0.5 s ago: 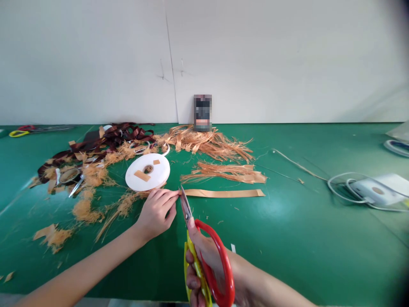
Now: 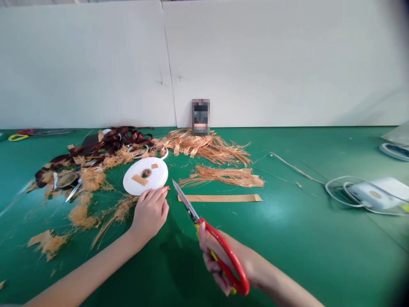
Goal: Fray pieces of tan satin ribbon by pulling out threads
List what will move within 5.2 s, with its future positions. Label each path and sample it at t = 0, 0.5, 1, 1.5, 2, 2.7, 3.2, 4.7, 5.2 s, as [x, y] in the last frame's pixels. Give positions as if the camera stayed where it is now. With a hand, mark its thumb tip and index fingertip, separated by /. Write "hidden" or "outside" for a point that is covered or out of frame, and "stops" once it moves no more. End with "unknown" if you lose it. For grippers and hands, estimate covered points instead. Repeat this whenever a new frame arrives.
scissors with red and yellow handles: [208, 235] [283, 191] [279, 198] stops
cut piece of tan satin ribbon: [220, 198] [221, 197] [231, 194] [233, 179] [228, 180] [223, 180] [217, 186] [213, 187] [211, 188]
left hand: [165, 200]/[171, 192] [184, 199]/[180, 195] [198, 182]/[196, 181] [217, 157]/[214, 156] [220, 157]/[218, 158] [224, 147]/[219, 147] [227, 161]/[219, 149] [227, 164]/[222, 155] [226, 164]/[220, 155]
right hand: [195, 223]/[204, 249] [274, 190]/[283, 207] [264, 179]/[273, 179] [215, 152]/[215, 155] [218, 150]/[224, 158] [225, 151]/[232, 153] [224, 150]/[228, 145] [226, 157]/[226, 143] [230, 153]/[232, 137]

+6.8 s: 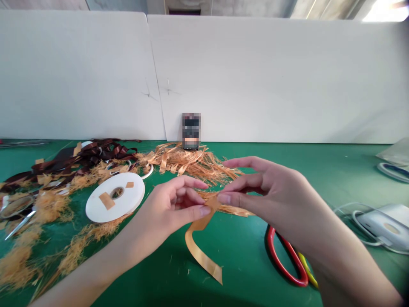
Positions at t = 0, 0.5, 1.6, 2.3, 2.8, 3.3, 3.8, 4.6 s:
cut piece of tan satin ribbon: [190, 238] [189, 238] [169, 265] [172, 268] [169, 263] [171, 267] stops
left hand: [211, 207]/[207, 189] [213, 211]/[208, 195] [189, 224]/[196, 222] [192, 232]/[197, 235] [189, 223]/[194, 224] [192, 231]/[197, 233] stops
right hand: [219, 192]/[220, 168] [229, 176]/[238, 161] [211, 210]/[214, 209] [239, 195]/[224, 208] [221, 204]/[202, 233] [235, 198]/[222, 185] [224, 200]/[211, 207] [241, 192]/[219, 194]

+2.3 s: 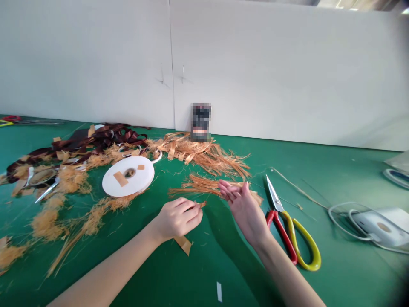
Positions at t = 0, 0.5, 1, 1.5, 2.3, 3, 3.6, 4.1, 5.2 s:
left hand: [198, 211]/[202, 214] [196, 203]/[200, 205] [198, 210]/[203, 213] [200, 213]/[203, 215] [198, 211]/[202, 214] [197, 208]/[201, 209] stops
right hand: [245, 182]/[229, 193] [227, 188]/[208, 211] [241, 184]/[228, 173] [230, 186]/[215, 193] [246, 181]/[226, 180] [260, 178]/[230, 176] [250, 180]/[222, 178] [230, 191]/[205, 228] [254, 180]/[220, 178]

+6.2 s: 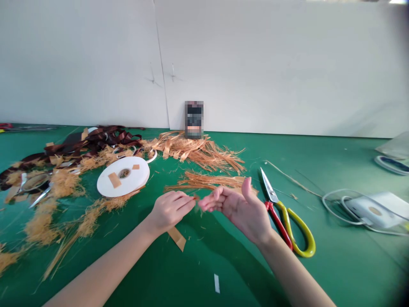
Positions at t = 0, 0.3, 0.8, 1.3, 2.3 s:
cut piece of tan satin ribbon: [173, 231] [173, 231] [172, 232] [188, 146] [201, 171]
left hand: [191, 202]/[196, 203] [189, 200]/[194, 200] [189, 199]/[195, 200] [188, 160]/[198, 146] [202, 177]/[208, 172]
right hand: [248, 174]/[220, 201] [230, 181]/[202, 219] [237, 175]/[206, 177] [281, 113]/[220, 117] [266, 113]/[215, 124]

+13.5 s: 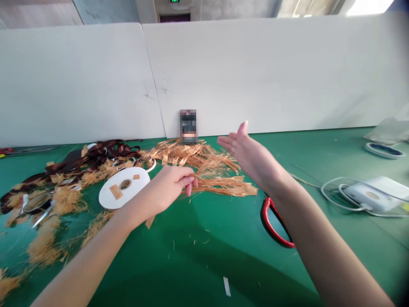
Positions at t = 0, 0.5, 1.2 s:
cut piece of tan satin ribbon: [152, 217] [175, 215] [180, 204]
left hand: [195, 177]/[193, 192] [203, 173]/[204, 184] [195, 166]/[199, 175]
right hand: [238, 125]/[220, 131] [222, 141]/[220, 167] [218, 148]/[222, 176]

